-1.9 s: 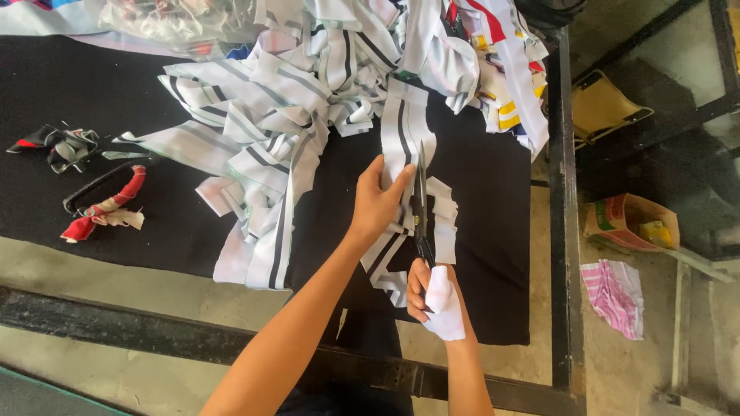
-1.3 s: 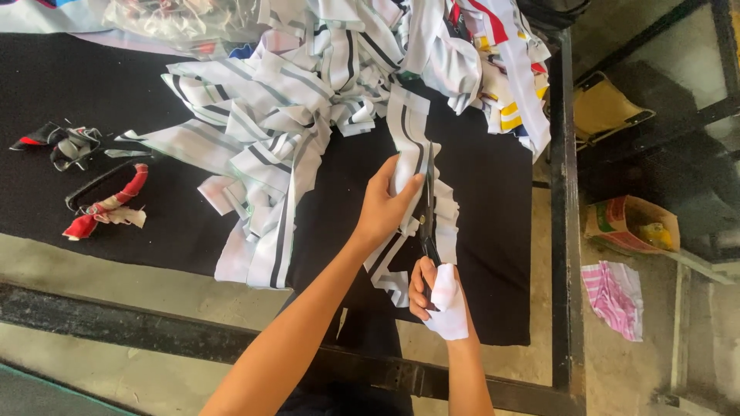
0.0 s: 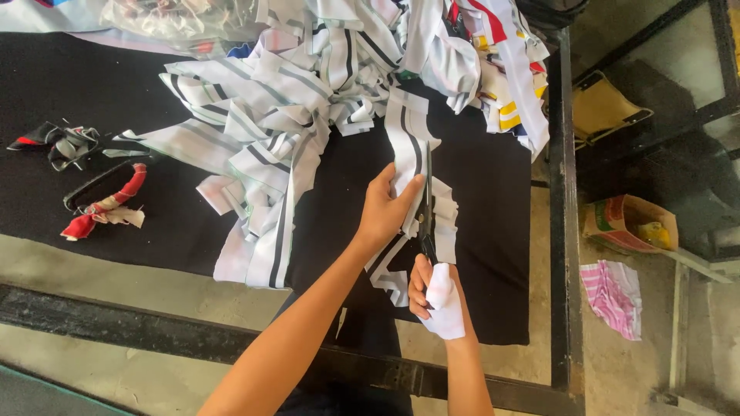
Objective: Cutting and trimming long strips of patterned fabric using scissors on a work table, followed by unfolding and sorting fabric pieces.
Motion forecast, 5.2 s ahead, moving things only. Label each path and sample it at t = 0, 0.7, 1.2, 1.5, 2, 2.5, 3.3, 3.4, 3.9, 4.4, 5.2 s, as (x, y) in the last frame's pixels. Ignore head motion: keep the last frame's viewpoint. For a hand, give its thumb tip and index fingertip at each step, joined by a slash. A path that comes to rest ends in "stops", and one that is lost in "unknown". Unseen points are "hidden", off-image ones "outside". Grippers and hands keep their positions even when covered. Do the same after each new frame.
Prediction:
black tailor's scissors: (425, 221) (423, 222) (423, 222) (425, 222) (422, 222) (421, 221) (418, 222) (419, 222) (423, 220) (417, 222) (498, 275)
white fabric strip with black stripe: (409, 185) (408, 195) (409, 196) (411, 198) (409, 199) (408, 198) (404, 198) (405, 198) (407, 196) (402, 200) (377, 174)
left hand: (417, 180)/(404, 169) (410, 171)/(405, 178) (414, 172)/(411, 183) (416, 176)/(400, 191) (415, 173)/(393, 189) (416, 174)/(398, 189) (413, 167)/(404, 168) (416, 170)/(408, 169) (416, 162)/(407, 164) (415, 166)/(407, 172) (352, 160)/(346, 169)
right hand: (443, 254)/(427, 281) (432, 256)/(421, 285) (422, 261)/(426, 286) (421, 268)/(434, 286) (421, 262)/(427, 286) (433, 261)/(431, 288) (422, 261)/(419, 290) (420, 260)/(418, 288) (422, 257)/(418, 288) (415, 258)/(416, 290) (554, 324)/(527, 328)

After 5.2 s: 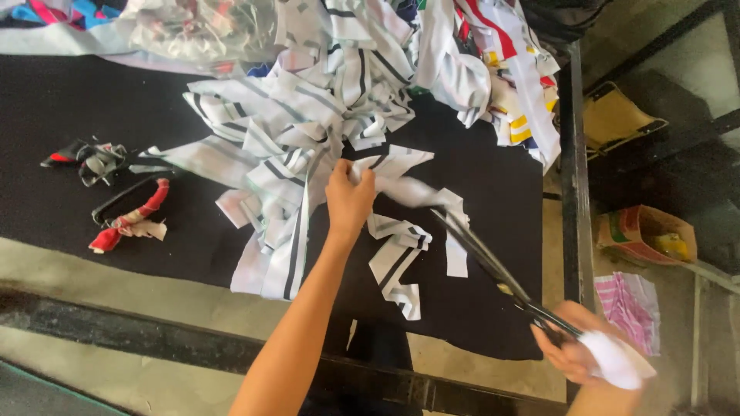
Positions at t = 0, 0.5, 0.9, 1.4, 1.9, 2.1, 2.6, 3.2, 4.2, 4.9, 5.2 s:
black tailor's scissors: (509, 289) (445, 227) (478, 203) (458, 224) (486, 206) (501, 197) (478, 180) (590, 216) (583, 207) (572, 198) (602, 216)
white fabric strip with black stripe: (387, 188) (406, 204) (409, 203) (405, 207) (399, 206) (399, 207) (403, 206) (408, 212) (382, 186) (410, 180) (421, 177)
left hand: (363, 175)/(356, 183) (386, 195)/(383, 171) (381, 191)/(377, 180) (382, 190)/(379, 178) (373, 185)/(373, 182) (375, 184)/(373, 183) (384, 187)/(384, 174) (404, 217)/(415, 181) (349, 259)/(343, 231) (439, 151)/(440, 125) (449, 138)/(439, 112)
right hand: (566, 340)/(539, 343) (478, 248)/(487, 274) (502, 217)/(499, 248) (489, 247)/(495, 270) (519, 219)/(513, 251) (544, 213)/(530, 245) (500, 201)/(472, 226) (564, 221)/(543, 231) (553, 208)/(541, 222) (530, 201)/(519, 219) (554, 215)/(544, 229)

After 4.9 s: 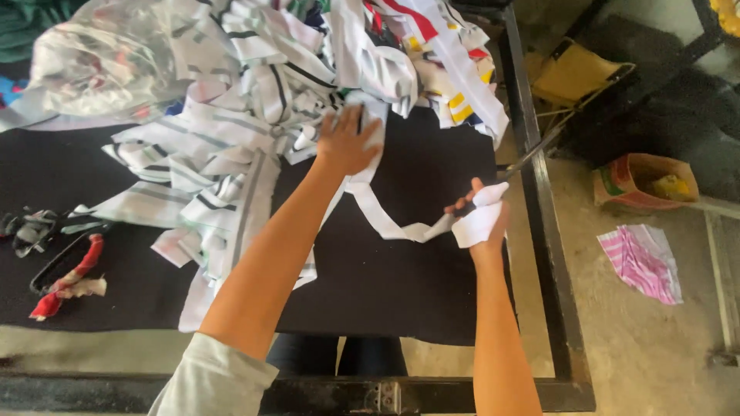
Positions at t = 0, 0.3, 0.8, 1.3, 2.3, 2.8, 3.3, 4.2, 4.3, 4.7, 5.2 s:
black tailor's scissors: (515, 168) (546, 179) (437, 177) (468, 223) (406, 281) (397, 274) (397, 273) (396, 266) stops
white fabric strip with black stripe: (356, 183) (365, 178) (361, 181) (385, 209) (383, 212) (379, 212) stops
left hand: (381, 148)/(378, 121) (386, 133)/(373, 109) (359, 197)/(361, 169) (374, 219)/(348, 192) (377, 213)/(376, 214) stops
right hand: (476, 179)/(468, 200) (502, 188)/(494, 205) (420, 192)/(412, 209) (469, 253)/(456, 283) (406, 324)/(420, 357) (405, 299)/(409, 345) (399, 305)/(410, 343) (390, 300)/(409, 337) (392, 303)/(409, 342) (399, 302)/(413, 344) (400, 298)/(414, 339)

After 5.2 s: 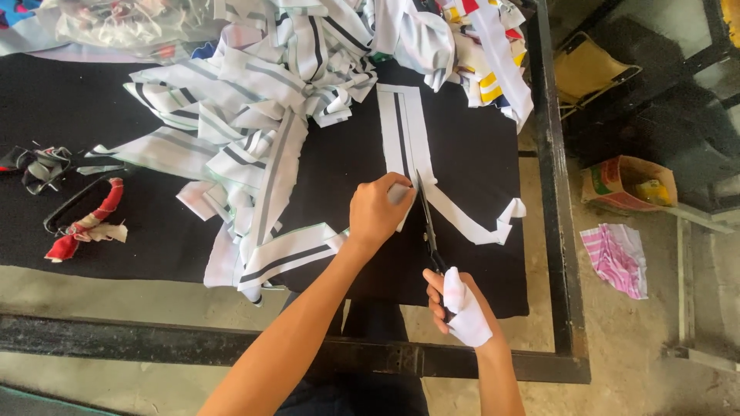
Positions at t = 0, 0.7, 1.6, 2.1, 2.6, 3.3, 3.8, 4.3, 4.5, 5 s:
black tailor's scissors: (430, 237) (431, 229) (429, 220) (428, 218) (425, 208) (424, 203) (421, 197) (422, 191) (423, 195) (428, 207)
left hand: (411, 189)/(406, 188) (411, 195)/(409, 188) (411, 195)/(410, 188) (410, 197)/(409, 189) (410, 198)/(409, 190) (411, 198)/(410, 191) (412, 198)/(409, 190) (412, 198)/(409, 191) (409, 192)/(405, 183) (403, 190)/(410, 165)
right hand: (430, 267)/(441, 307) (445, 272)/(440, 291) (443, 258)/(437, 278) (441, 258)/(437, 276) (435, 256)/(433, 268) (433, 247)/(428, 256) (431, 235)/(424, 245) (435, 228)/(420, 232) (437, 234)/(419, 236) (428, 235)/(430, 267)

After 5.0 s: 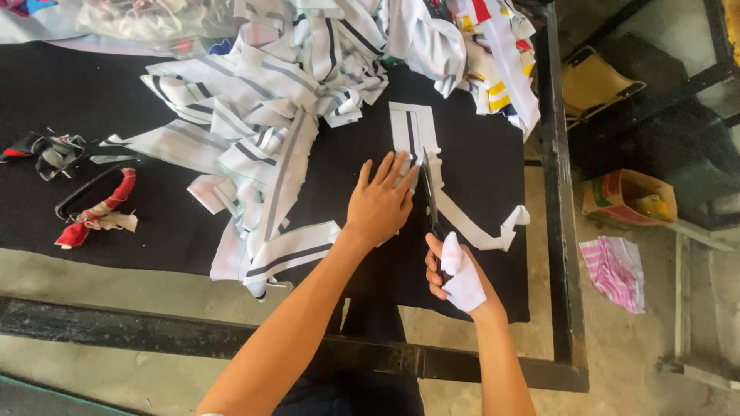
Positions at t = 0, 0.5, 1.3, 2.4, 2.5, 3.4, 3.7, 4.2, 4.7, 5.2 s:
black tailor's scissors: (432, 210) (432, 203) (432, 200) (429, 193) (429, 191) (428, 187) stops
right hand: (432, 239)/(433, 270) (443, 237)/(431, 252) (447, 235)/(435, 249) (441, 228)/(433, 240) (442, 226)/(431, 238) (443, 221)/(429, 231) (443, 224)/(428, 232) (442, 219)/(427, 231) (432, 213)/(432, 237) (433, 213)/(423, 232)

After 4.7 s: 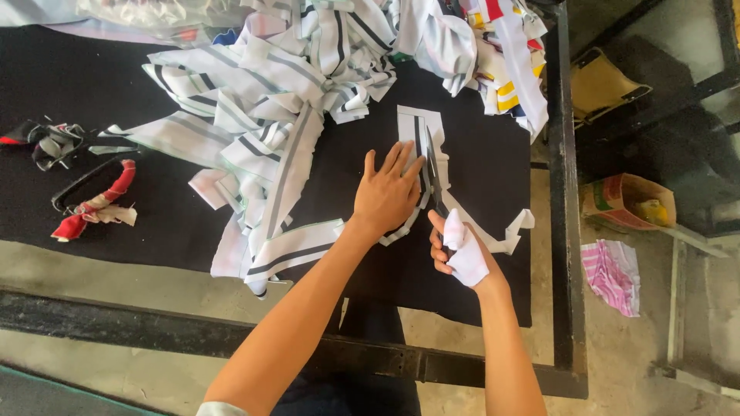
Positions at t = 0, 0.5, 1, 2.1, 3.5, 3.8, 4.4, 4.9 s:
right hand: (438, 216)/(436, 240) (439, 216)/(428, 234) (443, 221)/(430, 235) (449, 221)/(434, 230) (453, 226)/(423, 217) (452, 222)/(425, 218) (452, 217)/(433, 218) (455, 211)/(438, 218)

